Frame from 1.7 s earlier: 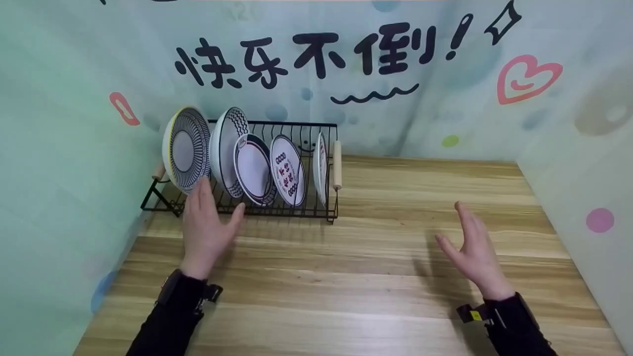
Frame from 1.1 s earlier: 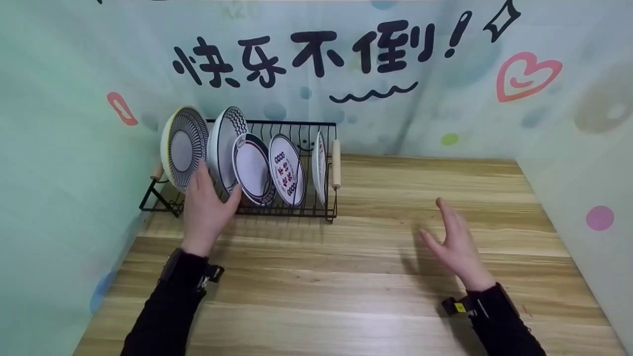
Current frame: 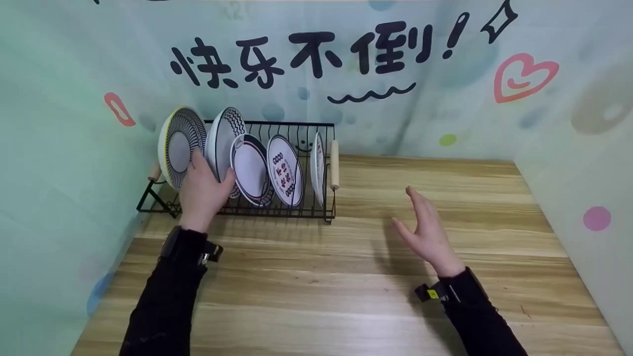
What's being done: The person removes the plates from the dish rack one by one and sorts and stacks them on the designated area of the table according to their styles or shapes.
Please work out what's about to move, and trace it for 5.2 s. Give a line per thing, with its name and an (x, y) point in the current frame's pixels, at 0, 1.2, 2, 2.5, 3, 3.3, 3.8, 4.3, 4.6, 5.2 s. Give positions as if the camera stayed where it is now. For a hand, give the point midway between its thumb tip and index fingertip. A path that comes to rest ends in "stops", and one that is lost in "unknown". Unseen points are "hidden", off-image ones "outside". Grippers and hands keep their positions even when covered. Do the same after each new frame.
white deep plate with black wavy rim pattern: (226, 151) (225, 151) (206, 124) (205, 103) (221, 102) (244, 112) (279, 134) (311, 152) (329, 162) (347, 175)
left hand: (211, 152) (212, 163) (186, 141) (186, 132) (198, 135) (220, 142) (253, 158) (280, 168) (295, 175) (310, 184)
right hand: (401, 197) (380, 194) (382, 188) (386, 178) (395, 171) (392, 171) (393, 174) (395, 176) (395, 176) (389, 181)

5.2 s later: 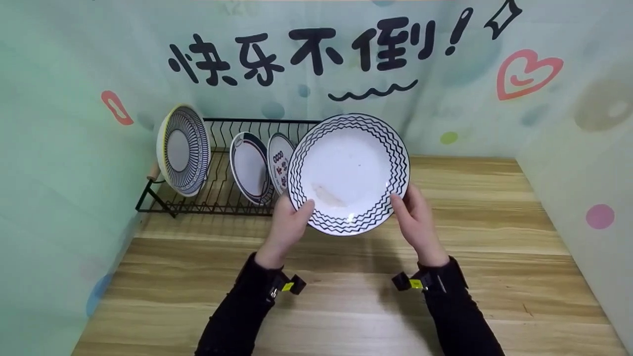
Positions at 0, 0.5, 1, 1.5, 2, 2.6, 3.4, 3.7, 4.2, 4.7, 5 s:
white deep plate with black wavy rim pattern: (348, 174) (357, 181) (379, 177) (395, 168) (406, 166) (426, 163) (451, 166) (455, 170) (465, 177) (472, 182) (474, 185)
left hand: (311, 183) (320, 185) (325, 186) (304, 175) (273, 164) (241, 159) (200, 158) (187, 159) (163, 163) stops
right hand: (391, 180) (396, 189) (418, 181) (431, 178) (439, 175) (456, 176) (477, 180) (481, 184) (488, 190) (490, 196) (492, 203)

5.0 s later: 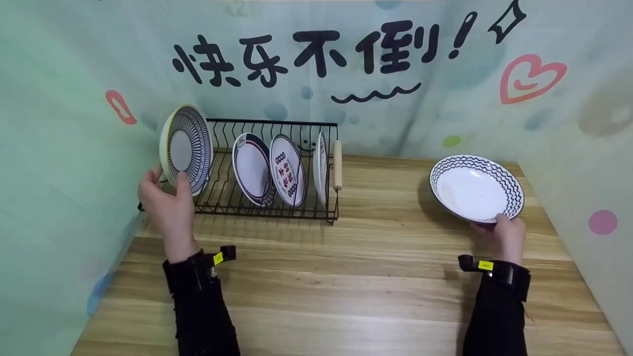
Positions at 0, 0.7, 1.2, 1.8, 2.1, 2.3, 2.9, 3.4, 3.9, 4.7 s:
left hand: (165, 165) (165, 166) (173, 164) (176, 156) (174, 154) (172, 152) (165, 146) (165, 145) (167, 147) (169, 153)
right hand: (494, 207) (497, 212) (495, 214) (496, 216) (503, 216) (509, 215) (528, 208) (527, 196) (518, 189) (486, 181)

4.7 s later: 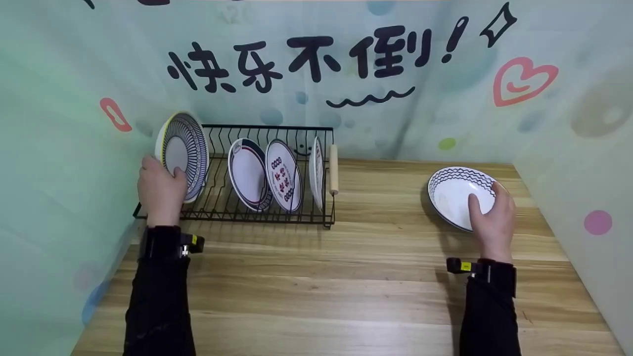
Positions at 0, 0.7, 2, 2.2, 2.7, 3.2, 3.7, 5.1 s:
yellow-rimmed deep plate with blue stripes: (182, 156) (183, 157) (171, 145) (170, 136) (172, 117) (197, 118) (235, 125) (312, 160)
left hand: (164, 160) (162, 168) (148, 163) (144, 156) (145, 144) (168, 144) (203, 144) (273, 170)
right hand: (482, 183) (460, 181) (434, 179) (431, 180) (426, 178) (423, 177) (417, 177) (414, 178)

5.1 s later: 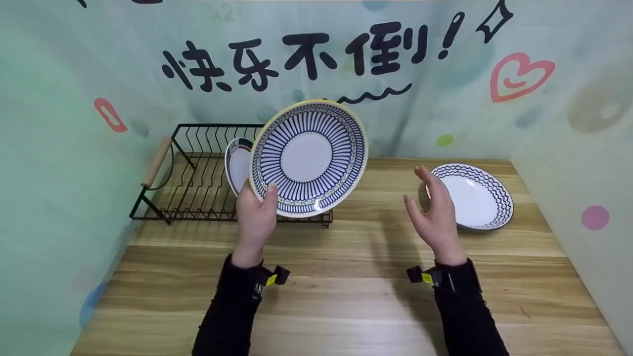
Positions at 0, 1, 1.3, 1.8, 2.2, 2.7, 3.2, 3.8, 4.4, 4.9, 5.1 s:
yellow-rimmed deep plate with blue stripes: (309, 158) (337, 175) (347, 181) (353, 187) (359, 189) (363, 193) (368, 196) (381, 205) (398, 205) (413, 201) (421, 202)
left hand: (270, 168) (297, 176) (305, 180) (312, 185) (320, 188) (325, 191) (331, 193) (324, 194) (305, 193) (292, 193) (285, 191)
right hand: (412, 175) (397, 180) (395, 182) (400, 187) (405, 187) (408, 189) (410, 191) (422, 196) (438, 201) (451, 203) (458, 205)

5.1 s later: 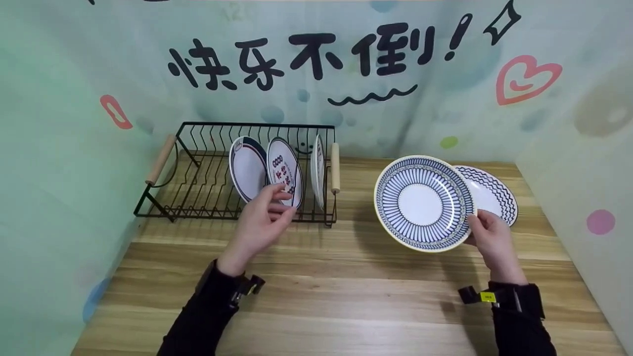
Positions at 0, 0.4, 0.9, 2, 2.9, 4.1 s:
yellow-rimmed deep plate with blue stripes: (425, 204) (436, 206) (453, 204) (476, 203) stops
left hand: (289, 190) (277, 183) (256, 174) (241, 164) (233, 158) (235, 161)
right hand: (462, 207) (473, 211) (490, 212) (510, 218) (519, 217) (520, 212)

